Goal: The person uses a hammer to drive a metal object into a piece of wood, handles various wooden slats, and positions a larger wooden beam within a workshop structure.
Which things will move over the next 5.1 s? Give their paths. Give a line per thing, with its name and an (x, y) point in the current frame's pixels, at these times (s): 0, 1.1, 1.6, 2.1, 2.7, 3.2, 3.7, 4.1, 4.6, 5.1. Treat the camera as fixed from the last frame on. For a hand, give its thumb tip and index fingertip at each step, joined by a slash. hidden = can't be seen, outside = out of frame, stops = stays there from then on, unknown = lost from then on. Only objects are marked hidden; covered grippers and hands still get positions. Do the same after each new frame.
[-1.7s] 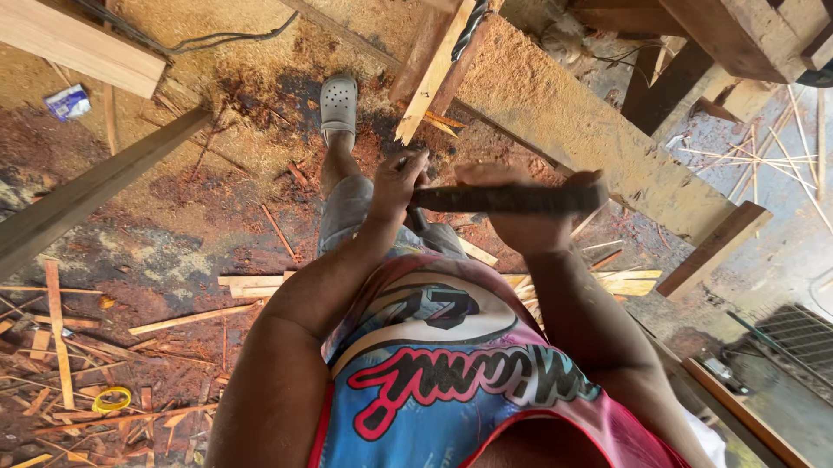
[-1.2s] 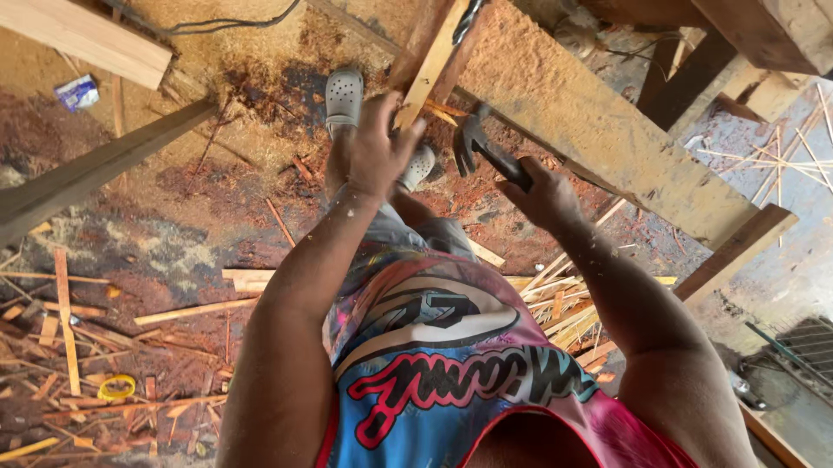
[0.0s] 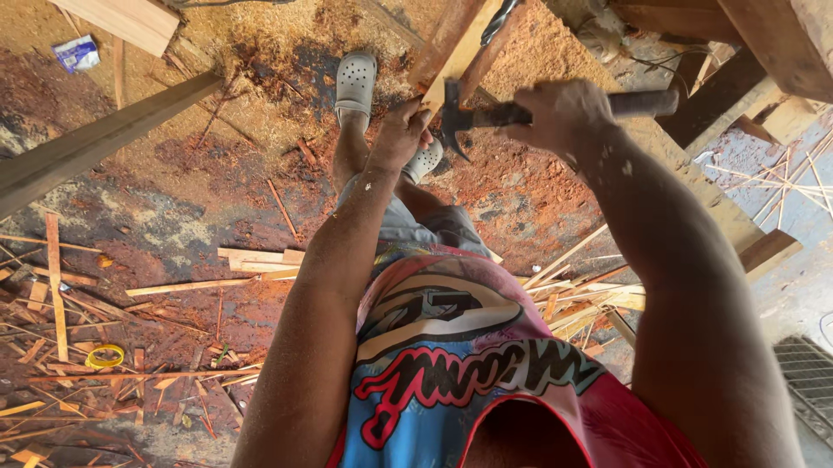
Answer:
black claw hammer: (547, 110) (509, 133) (517, 146) (511, 153) (498, 179) (529, 166) (524, 167) (523, 166) (570, 228) (559, 221)
left hand: (426, 113)/(432, 107) (430, 104)/(428, 107) (430, 103)/(429, 106) (429, 107)/(425, 108) (413, 106)/(411, 106) outside outside (426, 2)/(421, 20) (583, 128)/(585, 131) (569, 112)/(595, 81)
right hand: (504, 139)/(521, 108) (503, 152)/(506, 124) (507, 172)/(513, 135) (494, 162)/(499, 133) (494, 179)/(494, 177) (523, 156)/(523, 164) (519, 158)/(518, 164) (516, 164)/(514, 168) (553, 224)/(559, 225) (552, 230)/(549, 220)

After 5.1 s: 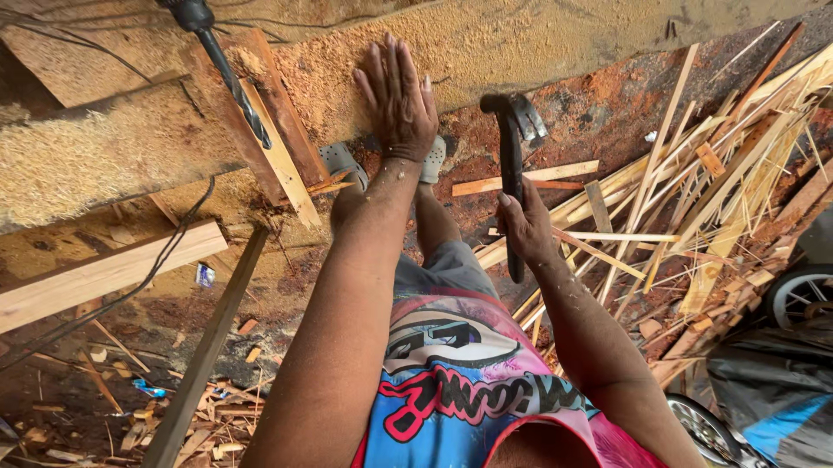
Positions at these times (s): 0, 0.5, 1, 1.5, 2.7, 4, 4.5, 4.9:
black claw hammer: (512, 175) (493, 144) (490, 129) (488, 127) (532, 148) (365, 171) (338, 146) (293, 145)
left hand: (421, 75)/(394, 42) (428, 70)/(406, 34) (431, 69)/(405, 34) (430, 71)/(403, 37) (437, 77)/(436, 73) (243, 113)/(238, 106) (275, 85)/(269, 83) (282, 89)/(268, 81)
right hand: (504, 196)/(505, 179) (492, 167)/(500, 147) (491, 155)/(498, 133) (489, 150)/(499, 127) (525, 162)/(531, 148) (375, 222)/(377, 193) (358, 207)/(360, 169) (319, 196)/(327, 153)

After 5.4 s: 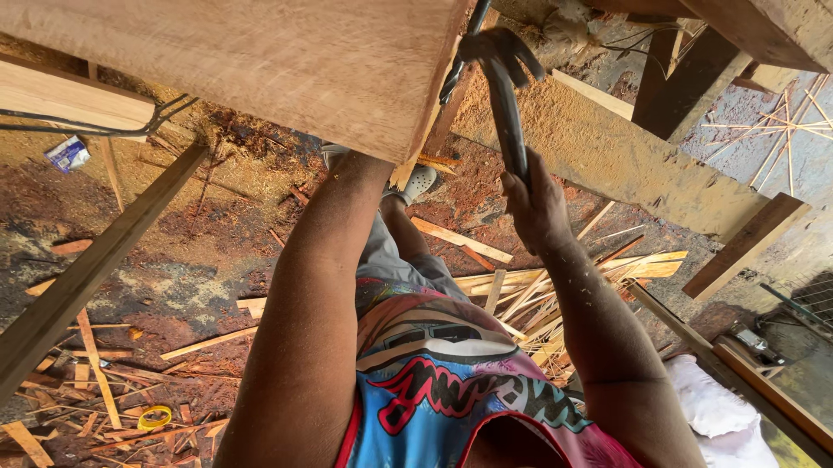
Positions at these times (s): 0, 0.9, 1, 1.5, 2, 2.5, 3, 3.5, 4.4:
black claw hammer: (509, 124) (504, 167) (493, 166) (486, 164) (511, 159) (517, 108) (508, 101) (496, 102) (513, 102)
left hand: (435, 56)/(436, 43) (443, 54)/(446, 50) (443, 54)/(448, 48) (442, 52)/(444, 50) (443, 45)/(445, 39) (435, 44)/(432, 35) (418, 49)/(415, 36) (413, 49)/(411, 31) (417, 60)/(416, 34)
right hand: (506, 178)/(513, 154) (513, 196)/(482, 184) (502, 192)/(471, 182) (494, 190)/(462, 179) (507, 193)/(494, 184) (516, 166)/(529, 132) (517, 159)/(530, 125) (511, 161)/(520, 127) (512, 160)/(528, 124)

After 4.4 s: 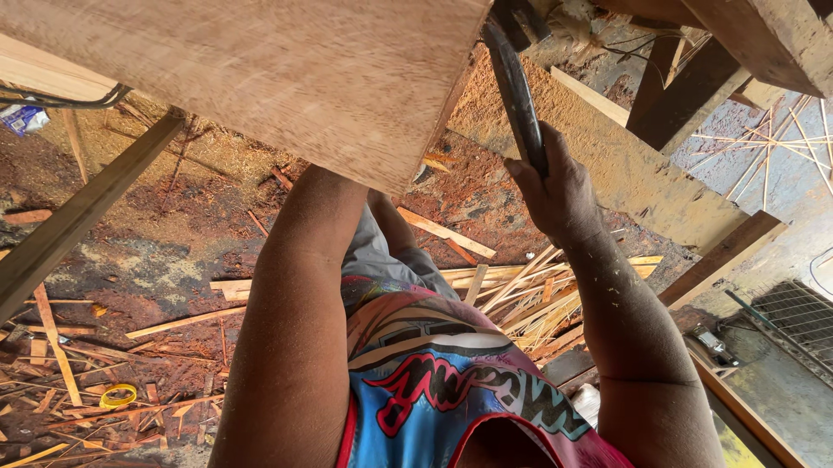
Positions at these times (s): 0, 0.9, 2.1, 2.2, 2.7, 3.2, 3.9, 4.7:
black claw hammer: (521, 104) (516, 98) (504, 100) (502, 97) (529, 93) (510, 97) (527, 90) (526, 205)
left hand: (419, 45)/(421, 17) (425, 75)/(429, 41) (431, 76)/(426, 46) (427, 75)/(426, 35) (431, 75)/(429, 43) (438, 71)/(440, 54) (428, 80)/(429, 50) (402, 30)/(397, 4)
right hand: (514, 166)/(533, 128) (522, 157)/(541, 103) (521, 145)/(530, 106) (521, 143)/(527, 101) (537, 147)/(536, 110) (525, 127)/(517, 109) (534, 135)/(525, 109) (507, 246)/(520, 245)

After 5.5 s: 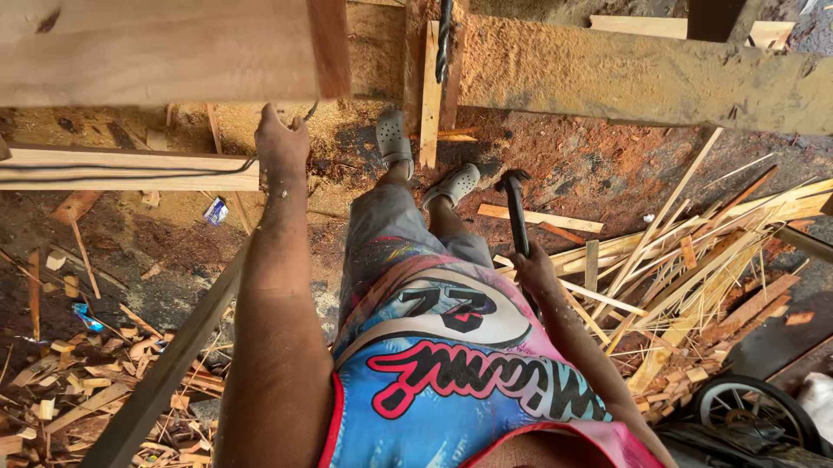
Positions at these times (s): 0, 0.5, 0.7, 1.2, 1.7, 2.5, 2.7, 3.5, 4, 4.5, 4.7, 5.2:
black claw hammer: (518, 227) (541, 214) (562, 186) (538, 139) (524, 97) (497, 81) (497, 86) (521, 80) (478, 66) (528, 190) (516, 207) (393, 136)
left hand: (292, 119)/(288, 122) (347, 112)/(342, 98) (390, 55)/(391, 42) (417, 14)/(419, 7) (425, 17)/(424, 13) (416, 33)/(412, 20) (413, 26)/(407, 8) (356, 156)/(346, 137) (374, 207)/(372, 206) (372, 238)/(364, 237) (367, 253)/(354, 244) (417, 238)/(420, 211)
right hand: (512, 254)/(517, 251) (539, 265)/(552, 259) (540, 231)/(551, 224) (514, 161)/(528, 154) (501, 110)/(517, 85) (488, 78)/(498, 71) (487, 77)/(494, 74) (494, 85)/(491, 75) (475, 80)/(480, 74) (531, 238)/(544, 230) (531, 261)/(534, 252) (434, 275)/(408, 234)

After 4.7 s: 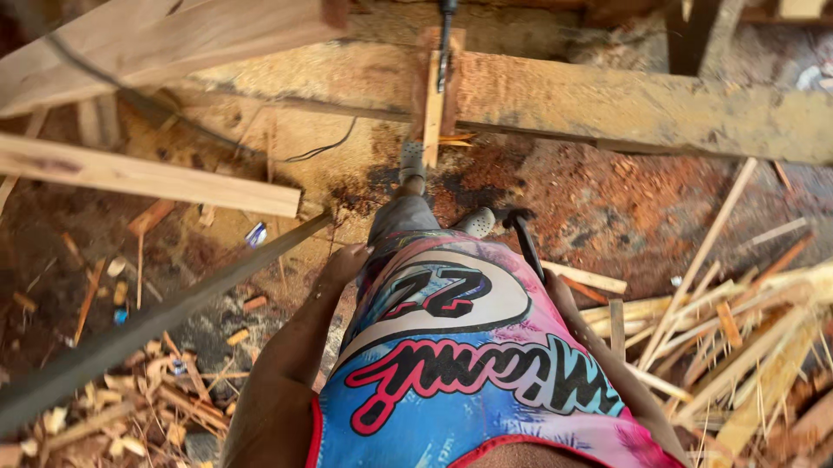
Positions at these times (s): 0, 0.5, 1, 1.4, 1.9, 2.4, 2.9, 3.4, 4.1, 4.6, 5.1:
black claw hammer: (527, 247) (409, 158) (309, 214) (250, 143) (250, 143) (250, 143) (250, 143) hidden hidden hidden hidden
large wide wooden beam: (163, 42) (163, 42) (163, 42) (163, 42) (163, 42) (163, 42) (163, 42) (163, 42) (30, 44) (21, 2) (83, 22)
left hand: (371, 248)/(363, 244) (400, 191)/(407, 175) (255, 199)/(258, 201) (195, 164)/(185, 164) (296, 185)/(297, 185) (275, 161)/(278, 163) (250, 189)/(251, 193) (109, 91)/(85, 73) (85, 7)/outside (81, 8)/outside outside
right hand: (527, 274)/(533, 271) (412, 226)/(392, 184) (420, 227)/(419, 231) (425, 215)/(419, 214) (429, 57)/(434, 34) (84, 147)/(80, 124) outside outside (265, 42)/(247, 18) outside outside

